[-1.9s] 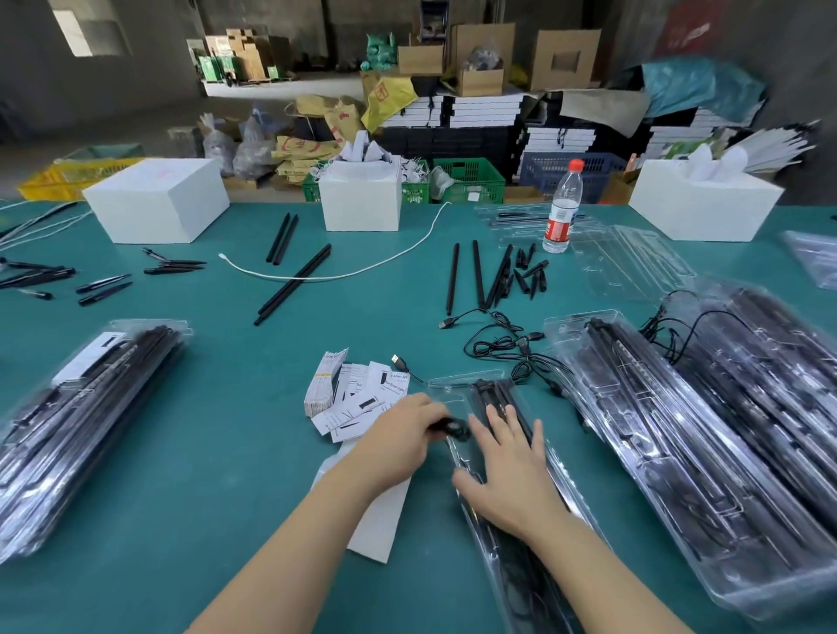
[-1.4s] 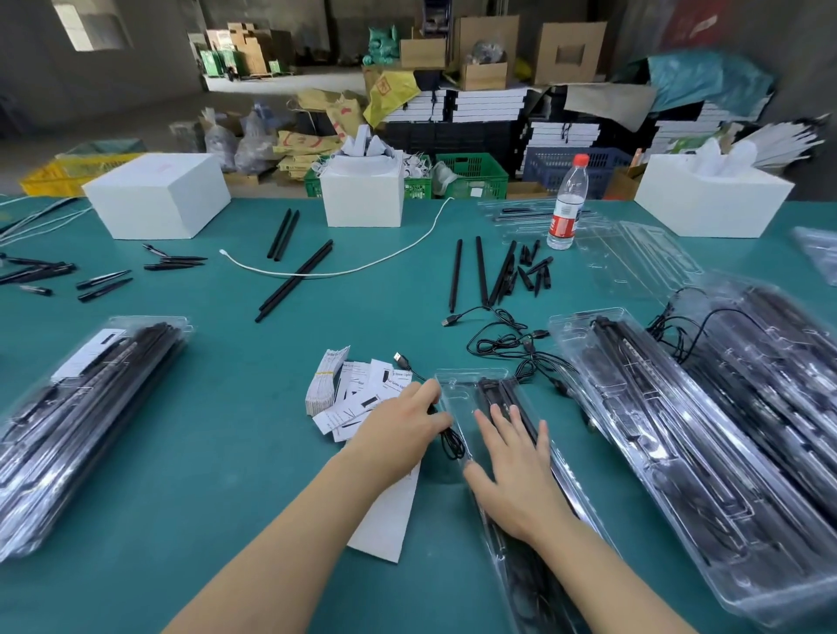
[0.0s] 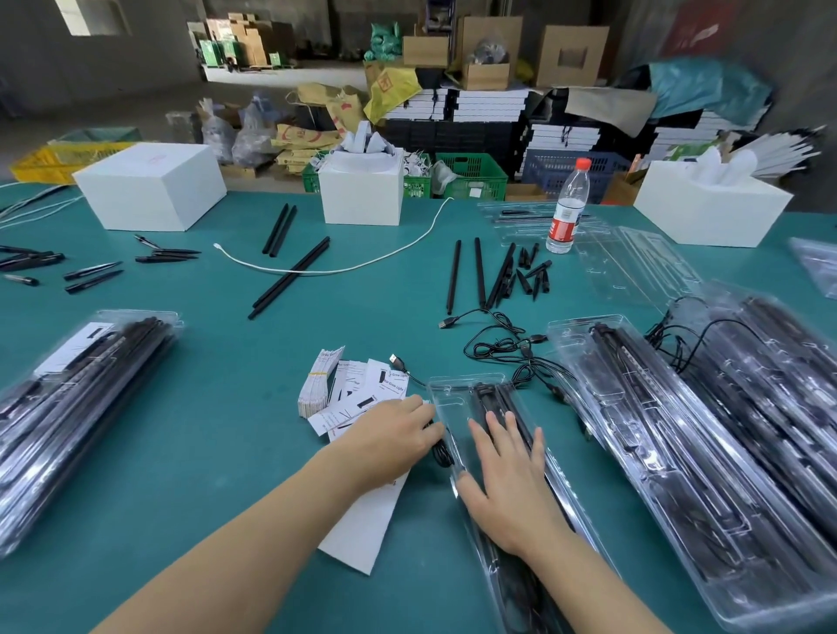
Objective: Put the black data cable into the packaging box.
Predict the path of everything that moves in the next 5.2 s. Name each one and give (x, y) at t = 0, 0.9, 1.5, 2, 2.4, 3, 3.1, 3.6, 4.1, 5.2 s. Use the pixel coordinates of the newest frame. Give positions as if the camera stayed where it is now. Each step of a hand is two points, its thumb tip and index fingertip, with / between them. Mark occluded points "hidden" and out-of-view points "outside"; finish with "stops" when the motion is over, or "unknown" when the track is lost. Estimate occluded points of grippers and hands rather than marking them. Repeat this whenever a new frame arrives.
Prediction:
coiled black data cable: (441, 451) (446, 456) (452, 454) (440, 441) (437, 434) (429, 435) (431, 436) stops
left hand: (401, 442)/(426, 436) (409, 455)/(417, 452) (423, 443)/(435, 424) (436, 445)/(454, 422) (445, 449)/(441, 403) (447, 451)/(421, 418) (442, 452)/(425, 428) (448, 460)/(433, 419) (441, 456)/(441, 435) (443, 454)/(433, 430)

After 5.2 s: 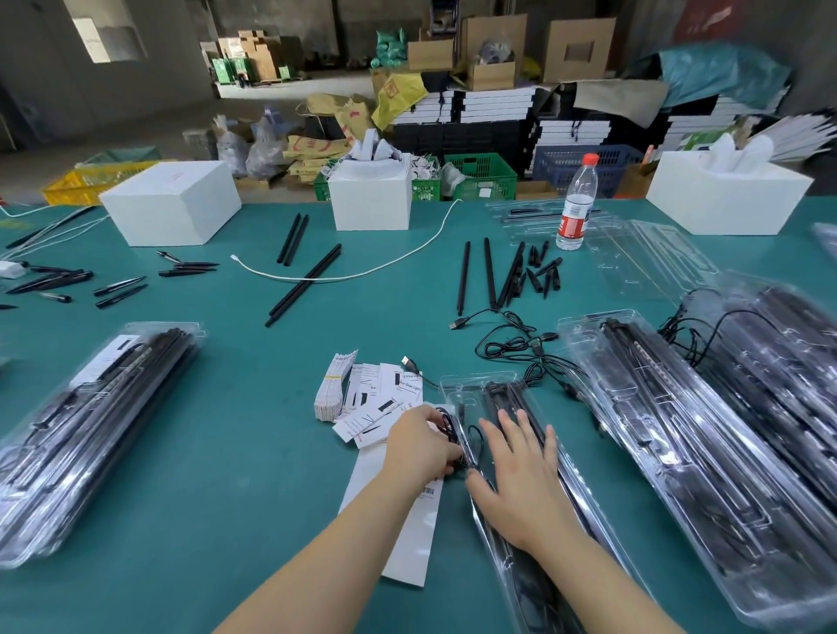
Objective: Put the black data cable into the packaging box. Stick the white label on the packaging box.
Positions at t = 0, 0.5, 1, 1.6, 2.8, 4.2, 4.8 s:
coiled black data cable: (450, 434) (450, 434) (454, 433) (455, 425) (466, 428) stops
white printed paper card: hidden hidden hidden hidden hidden (417, 442) (434, 431)
left hand: (456, 453)/(446, 430) (441, 443)/(446, 439) (454, 448)/(452, 439) (454, 428)/(439, 396) (467, 438)/(453, 411) (359, 417)/(355, 414) (411, 419)/(411, 420)
right hand: (474, 466)/(482, 414) (474, 468)/(482, 415) (473, 468)/(482, 414) (474, 468)/(482, 415) (456, 477)/(479, 417) (458, 472)/(482, 416) (464, 461)/(483, 414)

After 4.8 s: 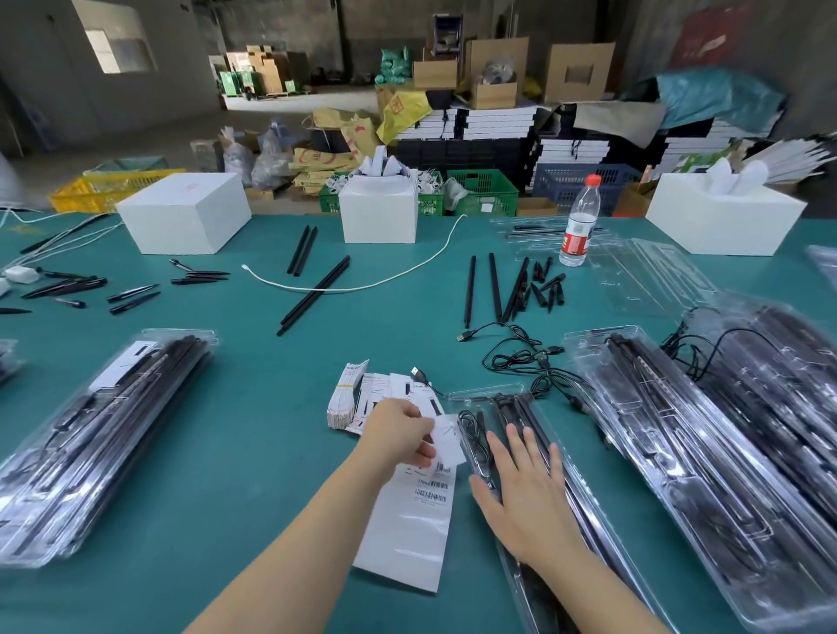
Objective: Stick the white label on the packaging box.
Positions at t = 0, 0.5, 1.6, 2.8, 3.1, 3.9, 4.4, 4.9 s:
white printed paper card: (445, 441) (447, 445) (445, 448) (453, 455) (458, 448) (464, 441) (471, 438) (475, 435)
left hand: (423, 428)/(423, 429) (428, 442)/(434, 437) (420, 446)/(430, 433) (439, 449)/(442, 432) (441, 446)/(446, 435) (454, 436)/(454, 429) (463, 414)/(463, 415) (474, 416)/(473, 419)

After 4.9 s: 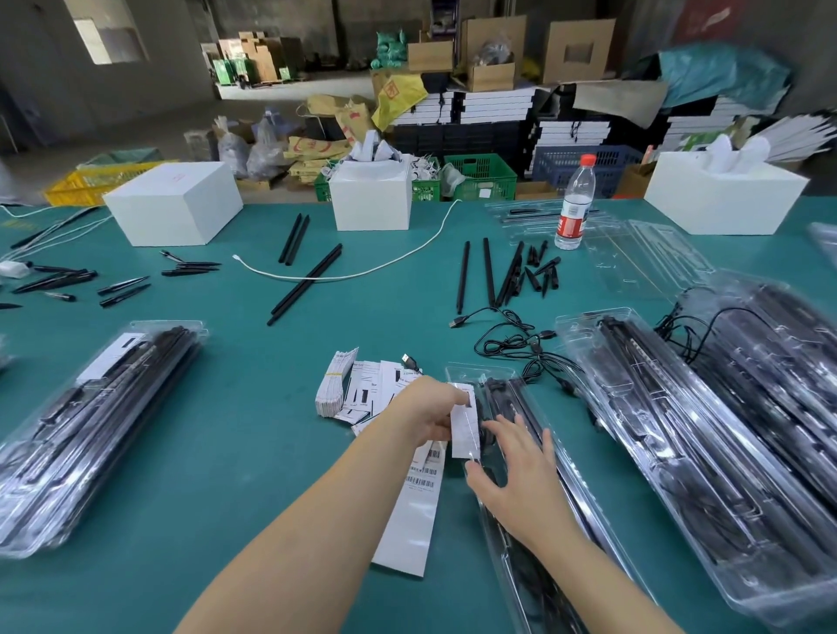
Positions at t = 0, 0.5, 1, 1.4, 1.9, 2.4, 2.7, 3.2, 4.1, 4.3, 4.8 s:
clear plastic package of black rods: (536, 510) (536, 510) (536, 510) (536, 510) (536, 510) (523, 498) (523, 487) (520, 475) (512, 438) (505, 405) (487, 411)
white printed paper card: (464, 421) (470, 419) (473, 424) (471, 430) (470, 429) (462, 426) (478, 427) (476, 422) (472, 381) (481, 329) (483, 336)
left hand: (463, 402)/(463, 405) (456, 409)/(459, 407) (463, 413)/(460, 411) (465, 409)/(430, 406) (460, 387)/(440, 396) (448, 381)/(440, 380) (451, 374)/(449, 372) (450, 369)/(449, 369) (432, 350)/(454, 350) (470, 369)/(470, 356) (428, 355)/(432, 356)
right hand: (469, 458)/(481, 418) (467, 460)/(482, 422) (454, 468)/(477, 424) (453, 478)/(475, 440) (453, 474)/(475, 437) (466, 426)/(475, 439) (468, 368)/(458, 351) (462, 370)/(456, 371) (451, 328)/(450, 335) (424, 248)/(436, 283) (490, 357)/(498, 348)

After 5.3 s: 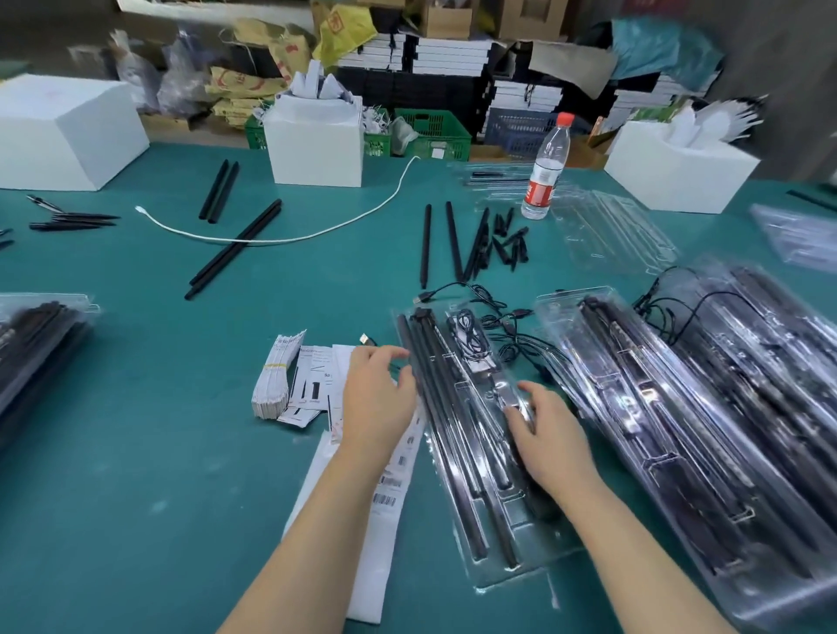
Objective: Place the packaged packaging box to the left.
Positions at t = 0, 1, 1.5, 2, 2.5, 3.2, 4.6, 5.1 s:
clear plastic package of black rods: (479, 431) (486, 426) (491, 428) (491, 428) (491, 428) (491, 428) (487, 436) (453, 439)
coiled black data cable: (468, 335) (477, 338) (478, 342) (478, 342) (478, 342) (478, 342) (484, 342) (464, 350)
small white barcode label: (385, 499) (385, 499) (385, 499) hidden hidden (395, 458) (462, 456) (510, 501)
white label backing sheet: (370, 518) (341, 532) (334, 546) (330, 552) (327, 556) (333, 567) outside outside
left hand: (405, 362)/(408, 349) (352, 487)/(349, 453) (329, 502)/(336, 486) (328, 500)/(337, 485) (326, 499)/(336, 485) (330, 497)/(342, 487) (447, 427)/(456, 435) (516, 492)/(506, 488)
right hand: (508, 405)/(519, 378) (513, 393)/(524, 381) (342, 524)/(361, 489) (346, 544)/(369, 545) (353, 548)/(374, 553) (387, 447)/(381, 463) (534, 504)/(531, 469) (518, 547)/(512, 504)

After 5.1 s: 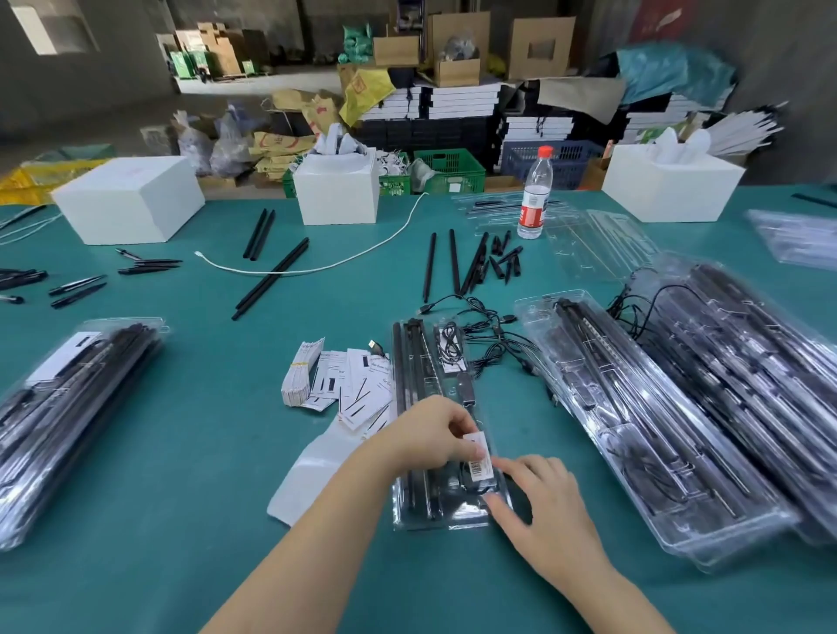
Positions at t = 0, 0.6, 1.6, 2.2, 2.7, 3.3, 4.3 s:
left hand: (485, 450)/(476, 447) (484, 448)/(475, 448) (482, 471)/(484, 421) (485, 437)/(476, 437) (497, 474)/(481, 424) (486, 452)/(475, 429) (399, 409)/(388, 406)
right hand: (488, 495)/(489, 467) (490, 501)/(491, 470) (490, 512)/(485, 488) (491, 511)/(486, 488) (490, 512)/(493, 495) (493, 507)/(494, 495) (486, 470)/(481, 446)

